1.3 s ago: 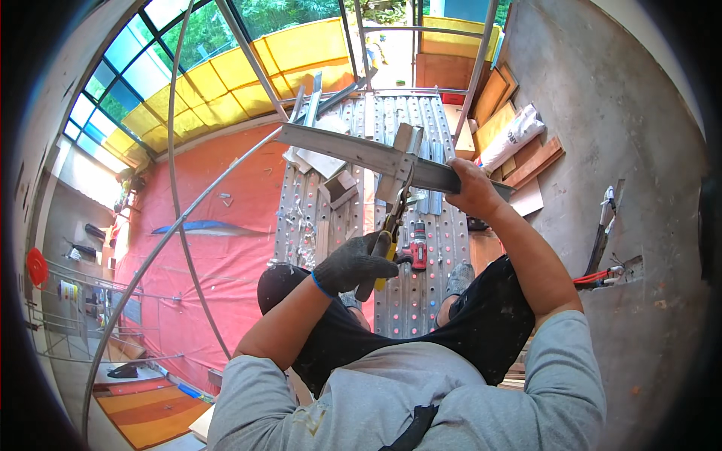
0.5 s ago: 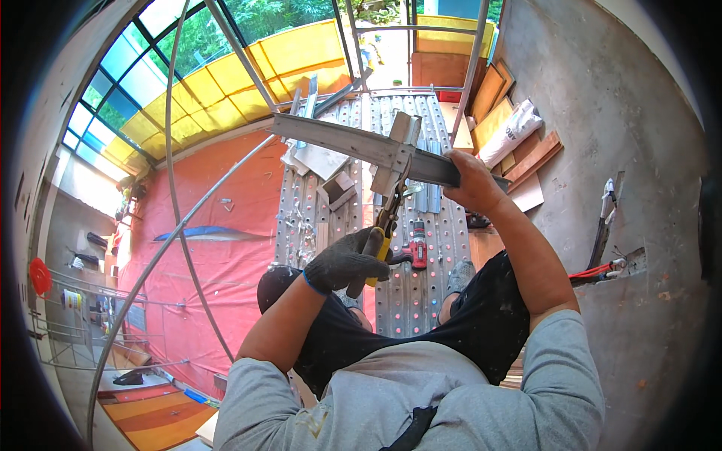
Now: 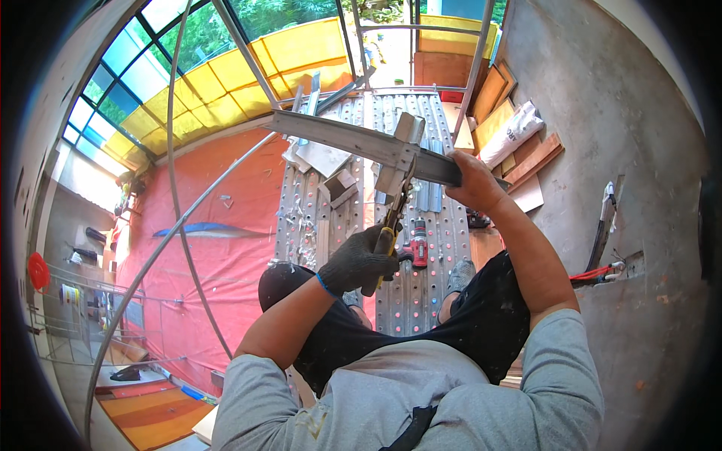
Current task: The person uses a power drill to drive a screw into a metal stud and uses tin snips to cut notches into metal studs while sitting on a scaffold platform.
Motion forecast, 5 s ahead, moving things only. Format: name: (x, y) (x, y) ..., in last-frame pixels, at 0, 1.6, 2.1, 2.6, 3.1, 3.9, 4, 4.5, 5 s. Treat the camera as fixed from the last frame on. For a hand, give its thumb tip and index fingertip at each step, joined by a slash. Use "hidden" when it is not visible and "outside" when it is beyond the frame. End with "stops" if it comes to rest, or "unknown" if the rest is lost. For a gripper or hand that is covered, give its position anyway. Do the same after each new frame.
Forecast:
yellow-handled tin snips: (390, 222) (391, 227) (389, 223) (383, 222) (395, 234) (402, 236) (405, 235) (401, 227) (382, 216)
short metal stud: (415, 161) (434, 170) (438, 163) (439, 176) (476, 186) (479, 173) (481, 178) (471, 174) (449, 159)
left hand: (395, 262)/(396, 243) (388, 269)/(395, 257) (378, 279)/(389, 260) (377, 268)/(388, 252) (389, 270)/(395, 265) (405, 271)/(402, 254) (405, 273)/(400, 248) (408, 265)/(400, 228) (397, 244)/(387, 236)
right hand: (450, 184)/(448, 155) (454, 178)/(450, 152) (459, 167)/(458, 146) (442, 188)/(455, 161) (475, 200)/(466, 177) (480, 177)/(474, 163) (485, 176)/(478, 164) (488, 185)/(477, 158) (440, 153)/(438, 135)

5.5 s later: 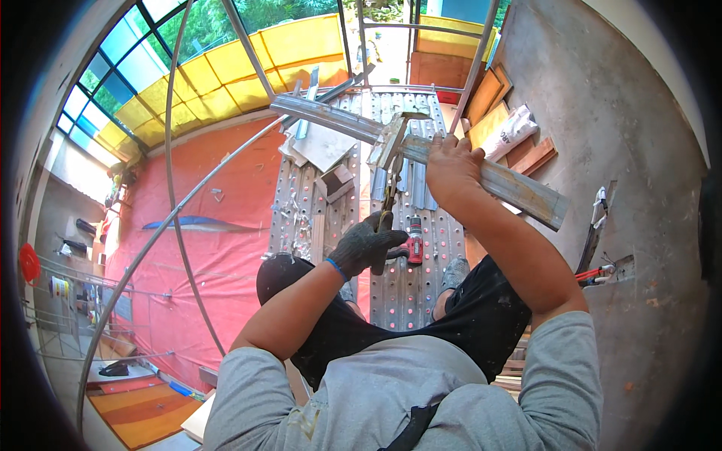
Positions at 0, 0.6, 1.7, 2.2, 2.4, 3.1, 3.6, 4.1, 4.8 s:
yellow-handled tin snips: (387, 210) (386, 210) (385, 215) (381, 216) (378, 214) (370, 210) (364, 207) (368, 203) (374, 205)
short metal stud: (449, 163) (445, 175) (446, 180) (441, 187) (439, 188) (450, 167) (506, 140) (500, 145) (474, 160)
left hand: (403, 233)/(394, 231) (404, 232)/(399, 227) (390, 248)/(394, 242) (396, 235)/(389, 242) (390, 239)/(388, 243) (375, 244)/(383, 235) (371, 234)/(381, 225) (377, 231)/(381, 226) (377, 245)/(386, 227)
right hand: (442, 159)/(442, 140) (439, 167)/(439, 144) (435, 173)/(435, 159) (430, 182)/(433, 167) (425, 179)/(428, 166) (430, 165)/(438, 137) (507, 118)/(507, 111) (505, 117)/(503, 114) (498, 123)/(477, 117)

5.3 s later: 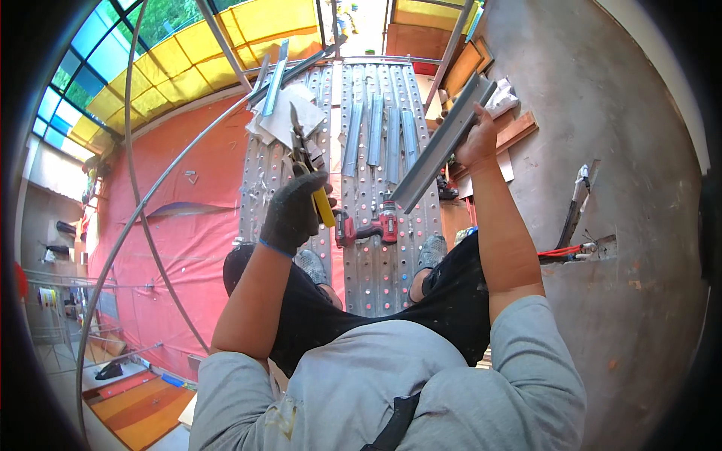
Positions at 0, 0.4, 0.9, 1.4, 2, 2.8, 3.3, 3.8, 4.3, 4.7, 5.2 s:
yellow-handled tin snips: (305, 163) (216, 155) (235, 130) (183, 147) (257, 234) hidden hidden (271, 238) stops
short metal stud: (444, 142) (413, 202) (394, 155) (383, 157) stops
long notched metal stud: (275, 78) (275, 78) (275, 78) (275, 78) (275, 78) (276, 78) (270, 82) (265, 83) (335, 69) (478, 112) (505, 89)
left hand: (315, 177)/(320, 176) (220, 159)/(237, 154) (232, 163)/(255, 156) (203, 170)/(210, 158) (284, 244)/(259, 242) (279, 113)/(256, 107) (270, 114)/(266, 111) (248, 122)/(251, 126) (256, 191)/(259, 178) (351, 192)/(358, 179) (379, 237)/(371, 217)
right hand: (473, 101)/(452, 99) (421, 159)/(415, 170) (400, 130)/(419, 130) (401, 187)/(412, 172) (451, 213)/(453, 189) (424, 188)/(431, 177) (432, 186)/(436, 176) (429, 191)/(431, 175) (430, 96)/(419, 98) (491, 91)/(480, 87) (476, 121)/(476, 110)

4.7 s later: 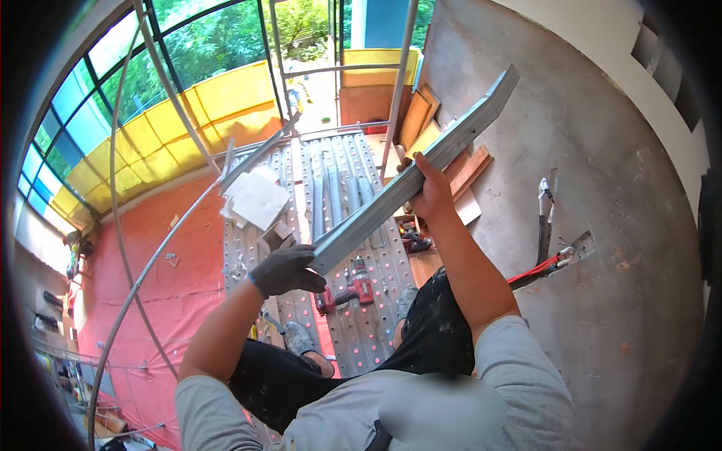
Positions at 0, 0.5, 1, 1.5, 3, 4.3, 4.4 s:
red cordless drill: (351, 292) (351, 292) (353, 281) (314, 244) (320, 263) stops
long notched metal stud: (420, 171) (441, 141) (438, 165) (426, 147) (365, 179) (363, 184) (362, 184)
left hand: (320, 265)/(325, 253) (358, 300)/(347, 283) (367, 285)/(359, 279) (329, 254)/(325, 253) (340, 279)/(330, 258) stops
right hand: (424, 152)/(415, 150) (418, 181)/(418, 170) (424, 177)/(422, 173) (406, 180)/(405, 177) (379, 215)/(381, 208) (390, 218)/(391, 209) (390, 218)/(390, 208)

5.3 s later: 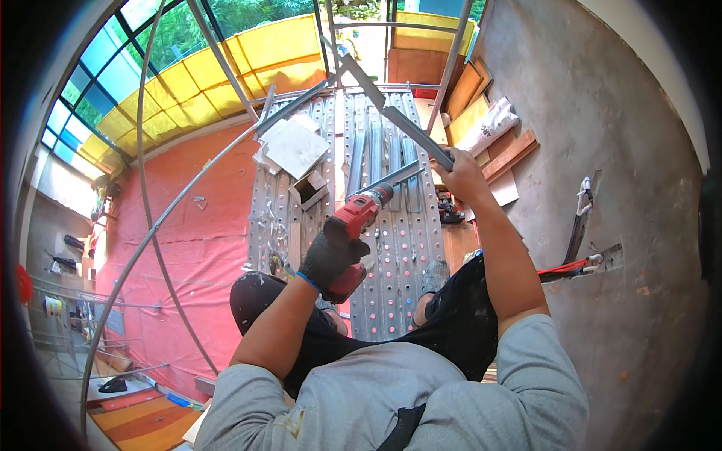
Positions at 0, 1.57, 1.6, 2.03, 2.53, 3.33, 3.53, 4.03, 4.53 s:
red cordless drill: (352, 229) (348, 232) (349, 233) (356, 253) (376, 264) (375, 276) stops
long notched metal stud: (420, 138) (411, 138) (415, 137) (423, 142) (429, 144) (412, 140) (398, 146) (356, 172) (395, 171)
left hand: (363, 248)/(363, 226) (354, 248)/(355, 241) (355, 250)/(358, 243) (361, 260)/(355, 251) (378, 268)/(375, 264) (354, 183)/(361, 178) (321, 125)/(326, 118) (269, 157)/(283, 158) (293, 268)/(276, 267)
right hand: (436, 161)/(442, 145) (426, 180)/(421, 163) (428, 178)/(425, 161) (421, 167)/(426, 167) (421, 163)/(434, 158) (438, 174)/(441, 149) (435, 172)/(436, 152) (404, 190)/(400, 164) (424, 192)/(424, 170)

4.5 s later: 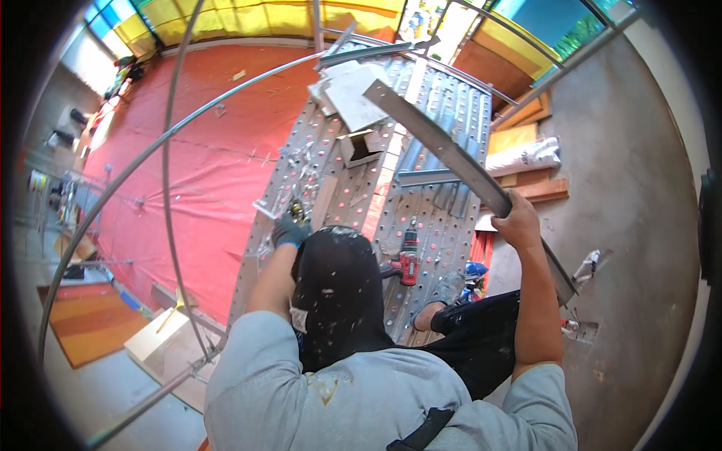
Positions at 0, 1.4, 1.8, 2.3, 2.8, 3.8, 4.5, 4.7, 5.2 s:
yellow-handled tin snips: (297, 211) (293, 210) (408, 100) (487, 163) (455, 192) (444, 190) (456, 196) stops
long notched metal stud: (479, 180) (478, 164) (569, 132) (548, 161) (496, 160) (540, 169) (530, 169) (524, 169) (525, 172)
left hand: (313, 221)/(293, 212) (291, 219)/(287, 219) (370, 149)/(377, 141) (471, 179)/(450, 185) (466, 219)/(457, 197) (445, 233)/(448, 199) (456, 246)/(461, 193) (454, 242)/(462, 192) (451, 238)/(457, 204)
right hand: (499, 215)/(507, 194) (496, 211)/(506, 196) (513, 191)/(521, 168) (514, 219)/(501, 194) (469, 209)/(469, 185) (546, 197)/(559, 184) (543, 205)/(555, 186) (538, 207)/(552, 184) (540, 212)/(554, 187)

